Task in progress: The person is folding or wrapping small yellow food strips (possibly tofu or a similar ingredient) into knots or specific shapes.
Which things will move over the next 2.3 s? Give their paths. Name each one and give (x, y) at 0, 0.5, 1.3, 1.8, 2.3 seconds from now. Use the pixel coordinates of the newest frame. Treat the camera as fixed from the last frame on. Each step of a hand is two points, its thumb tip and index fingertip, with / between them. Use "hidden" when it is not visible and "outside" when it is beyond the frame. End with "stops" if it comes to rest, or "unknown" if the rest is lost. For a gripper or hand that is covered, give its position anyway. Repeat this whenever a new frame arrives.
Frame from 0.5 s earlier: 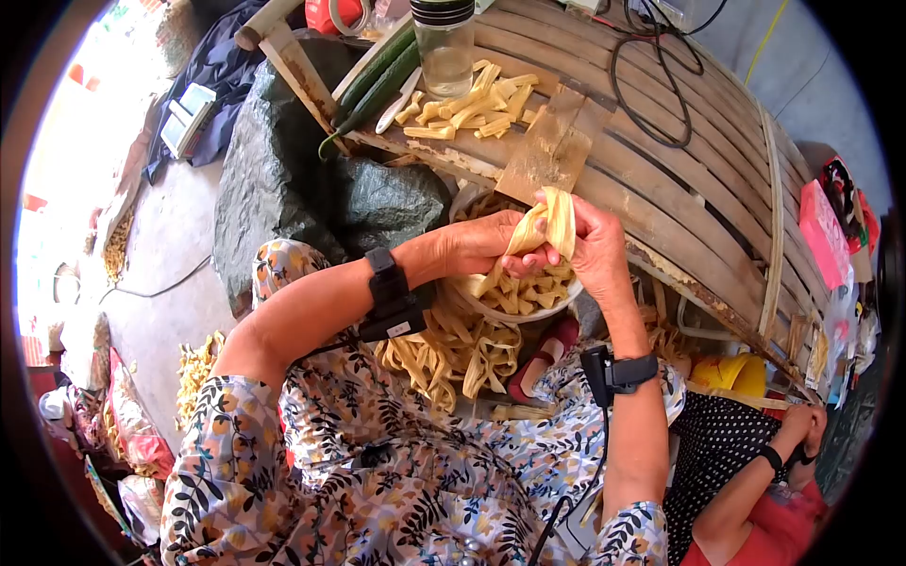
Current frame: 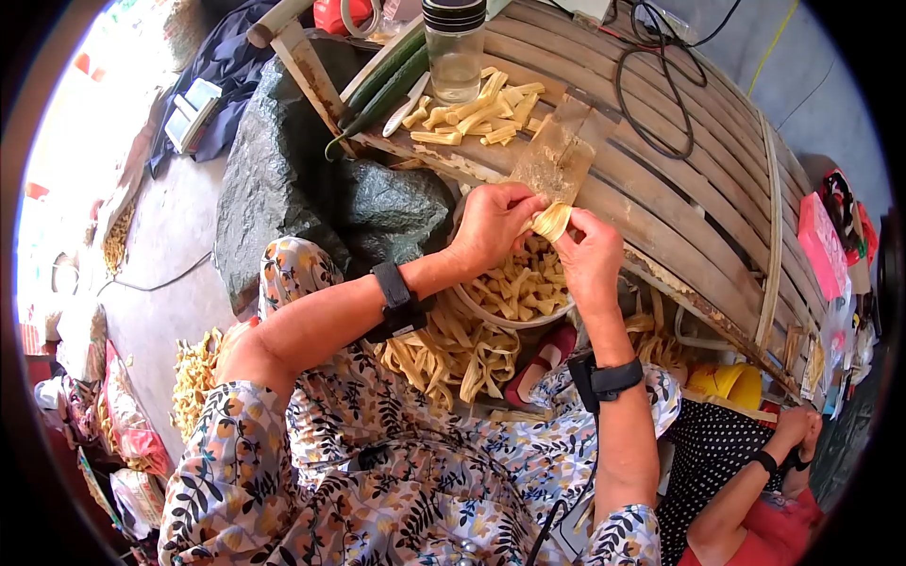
long yellow tofu skin strip: (551, 221) (550, 223) (545, 226) (563, 163) (566, 140)
left hand: (540, 200)/(542, 213) (546, 219)/(533, 219) (530, 227)/(527, 249) (535, 160)/(531, 170) (544, 135)/(538, 139)
right hand: (543, 227)/(555, 220) (548, 225)/(552, 235) (567, 224)/(565, 218) (606, 170)/(598, 176) (596, 150)/(589, 159)

